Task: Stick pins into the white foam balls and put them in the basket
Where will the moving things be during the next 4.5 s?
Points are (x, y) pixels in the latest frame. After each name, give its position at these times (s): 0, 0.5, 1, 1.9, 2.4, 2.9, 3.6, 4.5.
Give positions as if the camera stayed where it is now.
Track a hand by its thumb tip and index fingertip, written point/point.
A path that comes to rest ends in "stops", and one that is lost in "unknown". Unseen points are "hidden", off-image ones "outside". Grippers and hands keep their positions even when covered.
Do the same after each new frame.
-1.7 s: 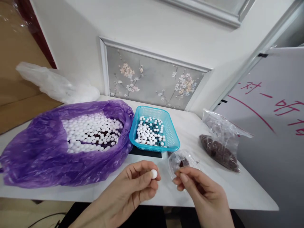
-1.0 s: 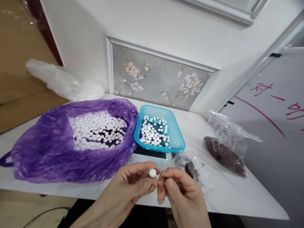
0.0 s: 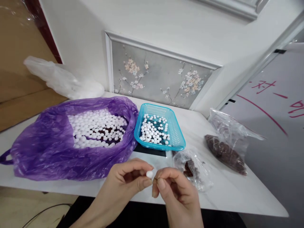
white foam ball: (150, 174) (150, 177) (148, 176) (149, 179) (150, 182) (150, 186) (151, 180) hidden
small brown pin: (155, 179) (157, 181) (157, 182) (152, 185) hidden hidden hidden hidden
left hand: (154, 179)/(154, 174) (156, 183)/(152, 178) (151, 176)/(153, 173) (152, 184)/(151, 178) (152, 187)/(153, 182) (152, 188)/(158, 186) (152, 183)/(159, 183) (143, 128)/(151, 122)
right hand: (160, 178)/(157, 182) (161, 180)/(159, 185) (163, 181)/(161, 186) (157, 184)/(155, 193) unknown

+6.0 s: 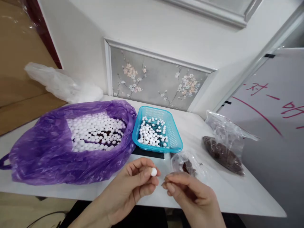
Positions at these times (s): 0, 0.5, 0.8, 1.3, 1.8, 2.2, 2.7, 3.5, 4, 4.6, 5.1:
white foam ball: (153, 172) (148, 173) (147, 175) (147, 175) (148, 175) (147, 178) (147, 181) (148, 187) (149, 184) (150, 186) (156, 185)
small brown pin: (164, 181) (157, 183) (158, 182) (152, 182) (154, 181) (152, 183) (151, 185) (154, 182) (156, 181) hidden hidden
left hand: (155, 169)/(154, 168) (149, 180)/(149, 171) (149, 181)/(148, 172) (148, 179)/(149, 172) (148, 181)/(153, 175) (149, 184)/(149, 180) (148, 184)/(151, 182) (147, 186)/(155, 188) (149, 186)/(156, 189) (151, 185)/(158, 190) (150, 185)/(158, 183)
right hand: (168, 184)/(167, 180) (159, 184)/(159, 183) (161, 184)/(160, 183) (156, 184)/(156, 183) (158, 181)/(157, 185) (157, 181)/(155, 187) (156, 181)/(155, 189) (152, 180)/(154, 189) (160, 181)/(155, 180) (155, 179)/(154, 181) (170, 179)/(164, 182)

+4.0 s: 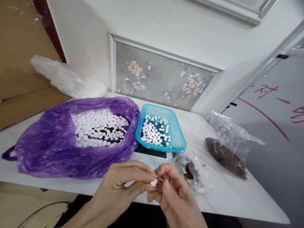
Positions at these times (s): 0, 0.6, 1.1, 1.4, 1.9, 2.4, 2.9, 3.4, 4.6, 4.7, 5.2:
white foam ball: (153, 182) (154, 185) (160, 184) (161, 189) (157, 184) (160, 181) hidden hidden hidden hidden hidden
white foam ball: hidden hidden hidden hidden hidden hidden hidden hidden (124, 135) (124, 141) (132, 148)
left hand: (153, 184)/(161, 188) (155, 184)/(162, 189) (153, 183)/(162, 182) (155, 187)/(162, 190) (155, 184)/(162, 187) (157, 185)/(167, 180) (137, 131)/(146, 128) (111, 139)/(111, 134) (125, 134)/(126, 132) (126, 140)/(128, 136) (131, 150)/(134, 144)
right hand: (164, 180)/(159, 179) (159, 178)/(157, 180) (175, 179)/(168, 182) (167, 182)/(163, 186) (162, 177)/(158, 184) (192, 170)/(185, 173) (186, 171)/(183, 179) (185, 173)/(182, 180) (188, 171)/(184, 175) (188, 171)/(185, 175) (186, 172)/(182, 179)

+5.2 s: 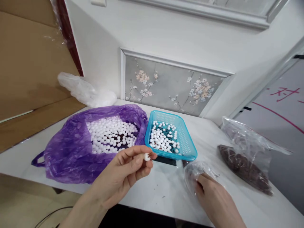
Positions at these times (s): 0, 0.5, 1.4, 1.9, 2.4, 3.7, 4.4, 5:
white foam ball: (147, 156) (144, 149) (145, 171) (150, 175) (153, 177) (155, 180) (156, 186) (159, 186)
small brown pin: hidden hidden hidden (159, 173) (163, 188) (158, 184) hidden hidden
left hand: (147, 158)/(149, 153) (148, 151)/(147, 147) (146, 169)/(148, 166) (154, 180)/(152, 175) (153, 179)/(154, 176) (157, 184)/(156, 181) (159, 189)/(158, 186) (162, 192)/(161, 187)
right hand: (199, 182)/(196, 190) (208, 186)/(201, 182) (167, 170)/(162, 174) (166, 175)/(160, 176) (166, 186)/(165, 187) (160, 183)/(159, 186) (160, 183)/(163, 187) (169, 187)/(165, 186)

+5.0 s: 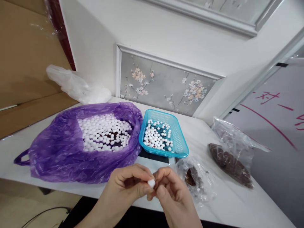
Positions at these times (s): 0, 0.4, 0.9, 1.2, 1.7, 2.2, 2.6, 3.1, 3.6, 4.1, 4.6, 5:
white foam ball: hidden hidden hidden hidden hidden (149, 163) (154, 174) (151, 175) (152, 177) (153, 177) (153, 181) (153, 182)
small brown pin: hidden hidden hidden hidden hidden hidden (166, 185) (160, 185) (156, 183) (156, 182) hidden hidden
left hand: (154, 188)/(153, 183) (156, 191)/(156, 188) (154, 136)/(161, 132) (121, 135)/(129, 135) (123, 141)/(123, 140) (149, 162)/(150, 160) (158, 181)/(155, 172) (154, 176)/(155, 175) (155, 176)/(156, 178) (155, 176)/(157, 177) (155, 180)/(157, 179) (156, 182)/(158, 182)
right hand: (160, 184)/(157, 183) (157, 181)/(158, 184) (192, 177)/(186, 182) (189, 176)/(185, 184) (190, 176)/(186, 178) (186, 178)/(182, 177) (169, 187)/(169, 185) (163, 186)/(162, 185) (160, 184)/(161, 187) (158, 184)/(159, 189) (157, 182)/(158, 188) (161, 184)/(161, 184)

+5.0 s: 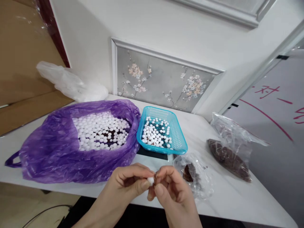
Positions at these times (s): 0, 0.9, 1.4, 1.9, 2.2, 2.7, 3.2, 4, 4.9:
white foam ball: (151, 181) (152, 179) (155, 184) (152, 174) hidden hidden hidden hidden hidden
white foam ball: hidden hidden hidden hidden hidden hidden (131, 159) (139, 175) (143, 180)
small brown pin: hidden hidden hidden hidden hidden hidden hidden (159, 184) (146, 186)
left hand: (153, 182)/(155, 181) (155, 178)/(159, 180) (157, 184)/(159, 181) (153, 170)/(152, 168) (153, 134)/(159, 126) (110, 149)/(120, 148) (133, 159)/(133, 155) (138, 173)/(138, 168) (143, 179)/(141, 181)
right hand: (158, 183)/(158, 183) (161, 176)/(157, 176) (164, 179)/(162, 179) (189, 174)/(184, 181) (188, 173)/(184, 181) unknown

